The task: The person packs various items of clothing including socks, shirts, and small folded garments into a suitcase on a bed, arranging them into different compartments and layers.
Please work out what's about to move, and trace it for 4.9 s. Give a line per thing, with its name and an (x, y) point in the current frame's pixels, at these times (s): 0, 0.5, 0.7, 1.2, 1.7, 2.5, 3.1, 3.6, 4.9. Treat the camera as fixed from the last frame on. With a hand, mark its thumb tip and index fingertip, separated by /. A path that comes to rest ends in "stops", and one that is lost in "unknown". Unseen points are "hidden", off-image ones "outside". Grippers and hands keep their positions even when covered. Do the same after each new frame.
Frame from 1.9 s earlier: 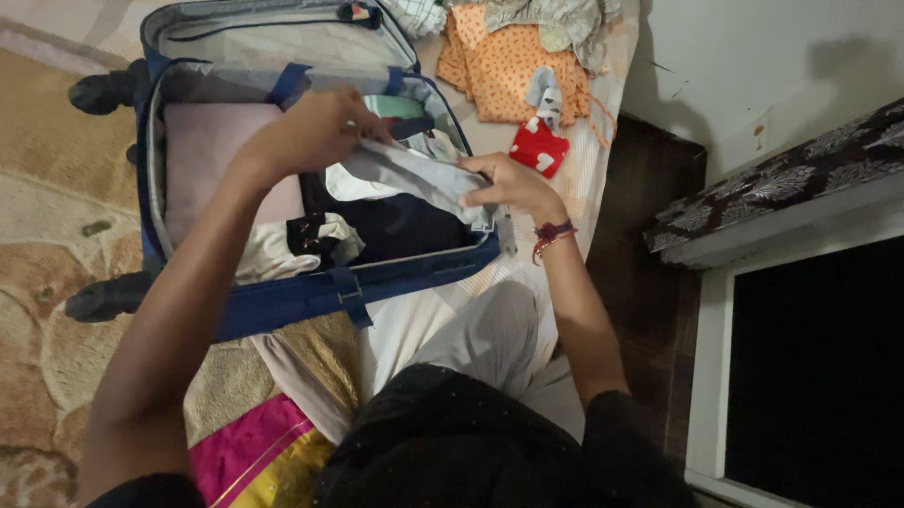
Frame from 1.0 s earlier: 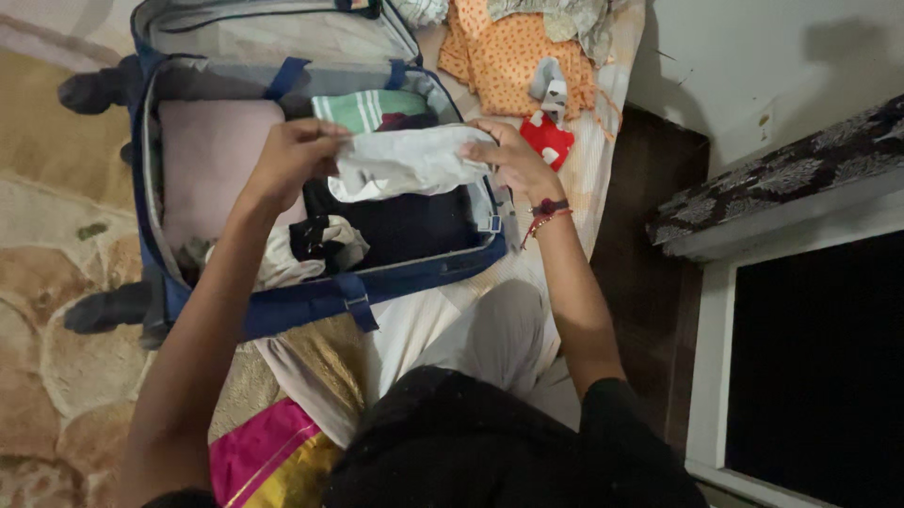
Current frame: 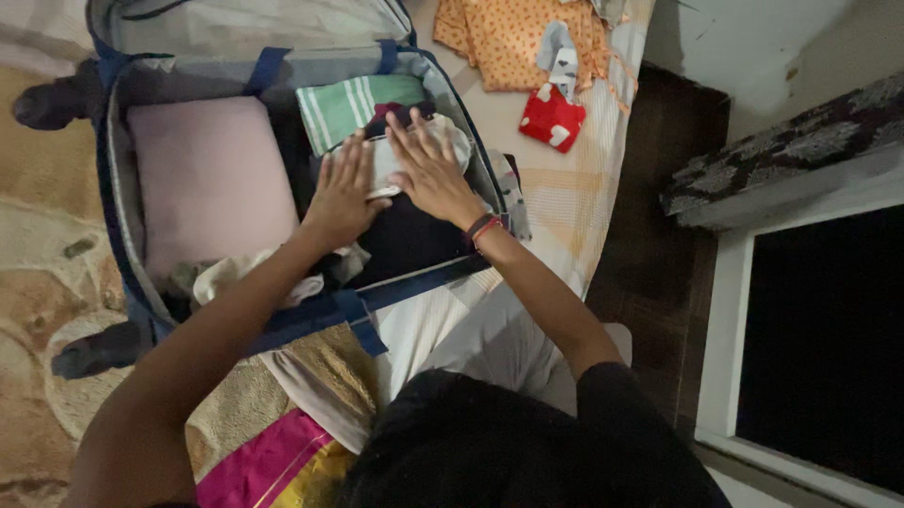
plain white ankle sock: (386, 164) (392, 165) (412, 164) (428, 177) (428, 177) (428, 177) (428, 177) (428, 177) hidden
grey sock with coloured hearts: (514, 205) (514, 205) (514, 205) (504, 219) (507, 210) (584, 200) (558, 116) (523, 123) (469, 98)
left hand: (388, 204)/(365, 145) (394, 211)/(364, 140) (402, 200)/(362, 130) (397, 199)/(384, 144) (377, 186)/(395, 147) (553, 177)/(546, 164) (405, 150)/(413, 141) (502, 65)/(489, 89) (409, 135)/(400, 86)
right hand: (396, 181)/(393, 129) (399, 161)/(406, 119) (458, 154)/(467, 118) (500, 194)/(509, 196) (509, 197)/(514, 194) (682, 119)/(709, 74) (726, 82)/(736, 15) (554, 99)/(541, 39) (431, 119)/(429, 68)

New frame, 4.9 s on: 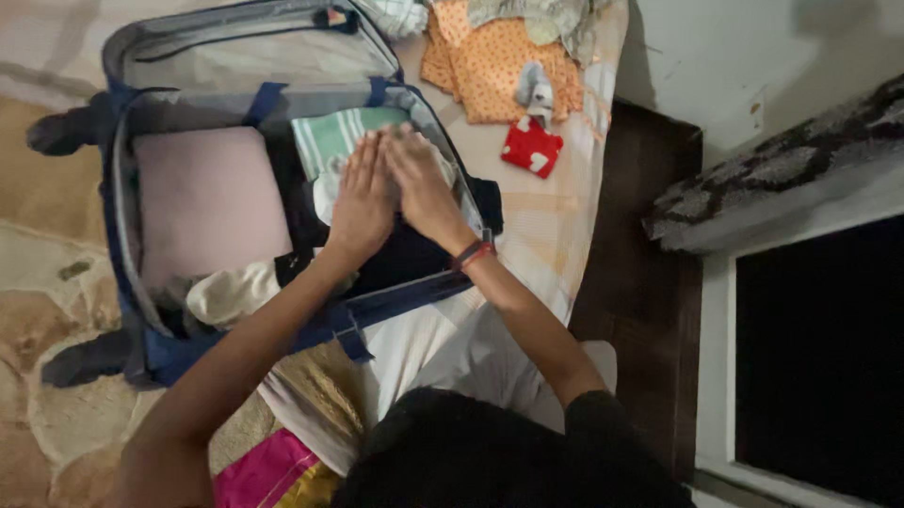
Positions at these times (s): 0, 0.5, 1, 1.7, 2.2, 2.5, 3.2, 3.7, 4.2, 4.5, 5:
grey sock with coloured hearts: (432, 158) (361, 182) (370, 203) stops
grey sock with coloured hearts: (535, 93) (535, 93) (535, 93) (551, 152) (565, 150) (594, 146) (537, 262) (505, 265) (527, 238) (516, 202) (519, 229)
left hand: (383, 193)/(371, 152) (361, 218)/(341, 164) (385, 251)/(370, 197) (402, 266)/(412, 242) (427, 270)/(448, 258) (428, 273)/(440, 262) (469, 275)/(459, 232) (456, 221)/(454, 207) (494, 249)/(475, 215) (480, 221)/(479, 198) (476, 196)/(479, 171)
right hand: (400, 177)/(394, 136) (455, 196)/(469, 174) (499, 223)/(512, 216) (497, 204)/(504, 196) (544, 181)/(546, 186) (542, 191)/(560, 174) (469, 260)/(475, 243) (479, 248)/(478, 204) (496, 184)/(493, 164) (497, 222)/(506, 145) (449, 257)/(509, 163)

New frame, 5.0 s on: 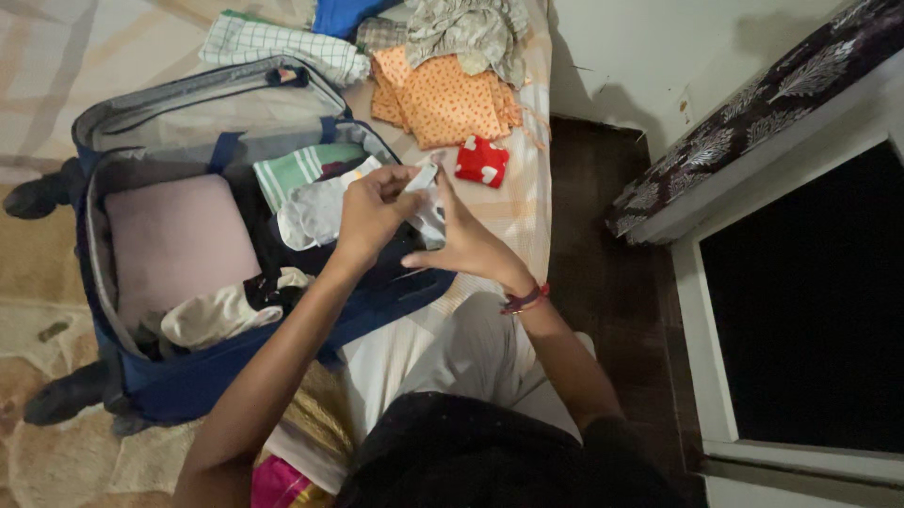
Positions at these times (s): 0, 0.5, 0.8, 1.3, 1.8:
grey sock with coloured hearts: (427, 198) (413, 201) (416, 225) (409, 224) (426, 246)
left hand: (421, 196)/(421, 174) (413, 212)/(419, 187) (387, 201)/(393, 205) (290, 188)/(279, 192) (362, 229)/(350, 197)
right hand: (411, 257)/(445, 161) (406, 245)/(423, 183) (429, 226)/(426, 201) (515, 190)/(523, 176) (484, 207)/(476, 177)

